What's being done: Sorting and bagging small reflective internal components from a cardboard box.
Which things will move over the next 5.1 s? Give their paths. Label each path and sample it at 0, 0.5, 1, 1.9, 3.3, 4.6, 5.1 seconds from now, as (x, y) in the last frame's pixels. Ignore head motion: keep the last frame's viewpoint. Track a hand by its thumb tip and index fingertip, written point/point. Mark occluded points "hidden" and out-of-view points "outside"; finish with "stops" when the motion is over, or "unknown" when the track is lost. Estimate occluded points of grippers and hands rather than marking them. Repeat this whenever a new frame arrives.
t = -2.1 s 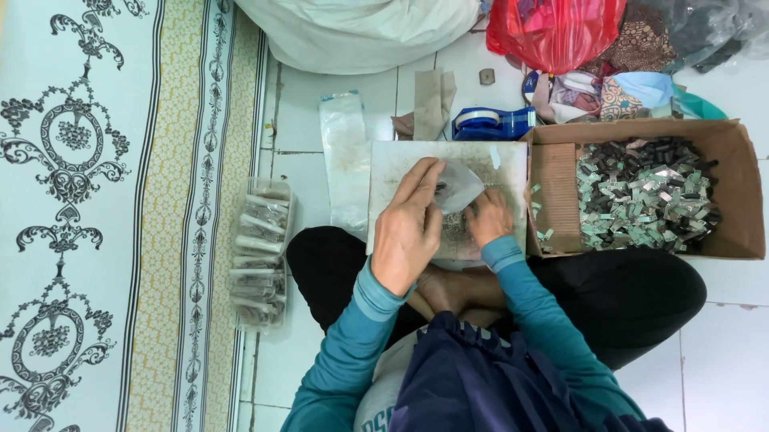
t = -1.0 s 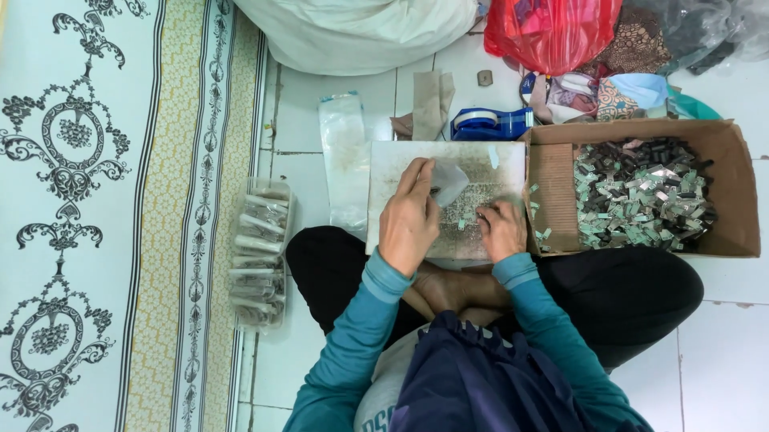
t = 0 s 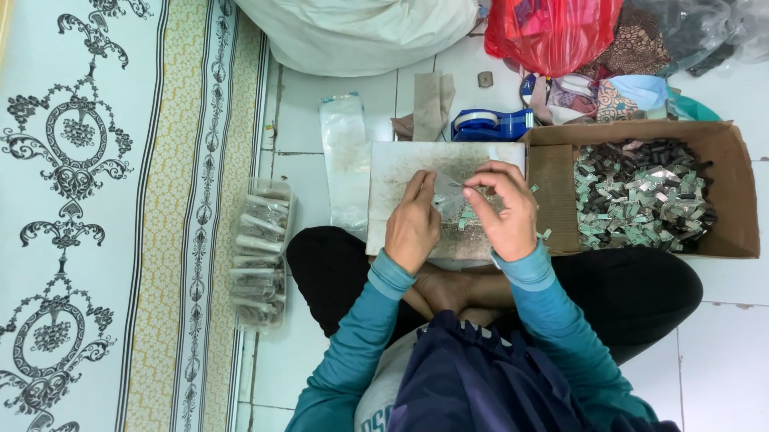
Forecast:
small clear plastic bag: (448, 198) (452, 185) (446, 187) (452, 195) (447, 197) (446, 171) (444, 202)
left hand: (431, 208)/(434, 172) (427, 201)/(433, 156) (424, 203)/(430, 163) (431, 206)/(434, 169) (431, 206)/(434, 169) (369, 194)/(372, 171) (382, 189)/(392, 169)
right hand: (469, 187)/(468, 180) (476, 209)/(474, 201) (472, 217)/(474, 210) (478, 182)/(478, 175) (462, 183)/(464, 175) (448, 171)/(453, 165) (457, 229)/(458, 223)

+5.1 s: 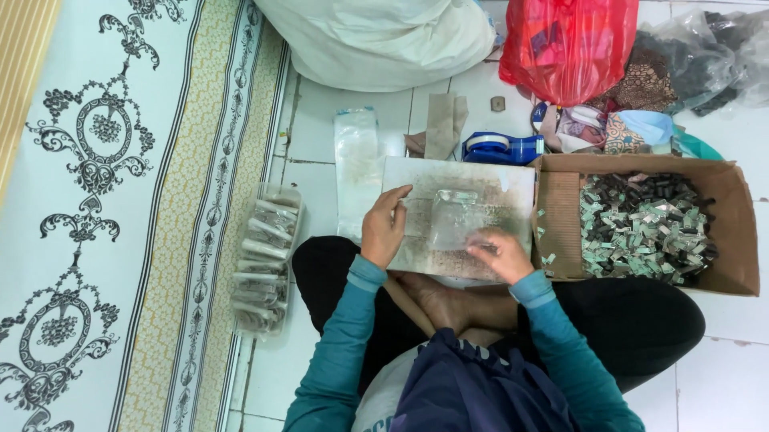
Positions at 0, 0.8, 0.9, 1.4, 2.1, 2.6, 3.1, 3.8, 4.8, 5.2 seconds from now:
left hand: (398, 203)/(409, 184) (452, 234)/(461, 223) (450, 235)/(459, 223) (451, 231)/(455, 216) (455, 228)/(457, 215) (457, 224)/(457, 212) (456, 228)/(457, 212) (438, 266)/(451, 246) (442, 247)/(441, 241) (437, 243)/(433, 217)
right hand: (467, 247)/(467, 241) (479, 221)/(464, 203) (474, 221)/(456, 206) (487, 210)/(467, 194) (481, 218)/(467, 210) (482, 224)/(468, 216) (479, 220)/(470, 210) (486, 266)/(469, 247) (478, 249)/(482, 245) (475, 246)/(483, 226)

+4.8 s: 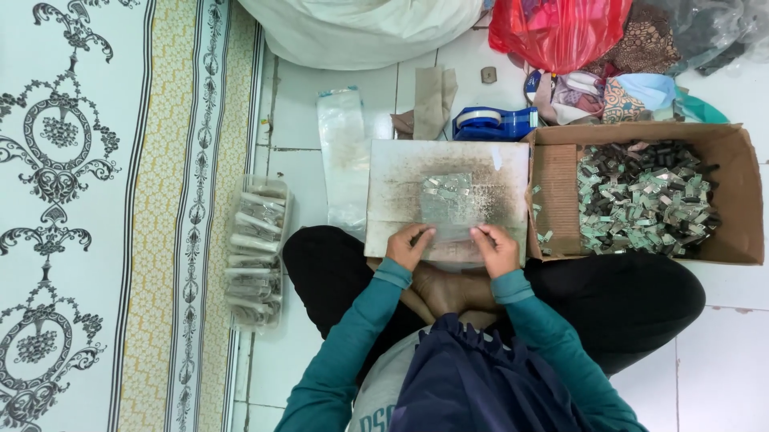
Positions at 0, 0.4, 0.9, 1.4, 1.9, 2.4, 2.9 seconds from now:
left hand: (432, 231)/(432, 225) (428, 228)/(422, 202) (456, 254)/(449, 221) (454, 255)/(445, 224) (455, 255)/(446, 225) (447, 246)/(446, 220) (447, 233)/(440, 200)
right hand: (470, 231)/(475, 227) (468, 228)/(475, 207) (448, 218)/(446, 204) (431, 219)/(433, 206) (430, 215)/(429, 197) (443, 217)/(443, 198) (447, 217)/(447, 195)

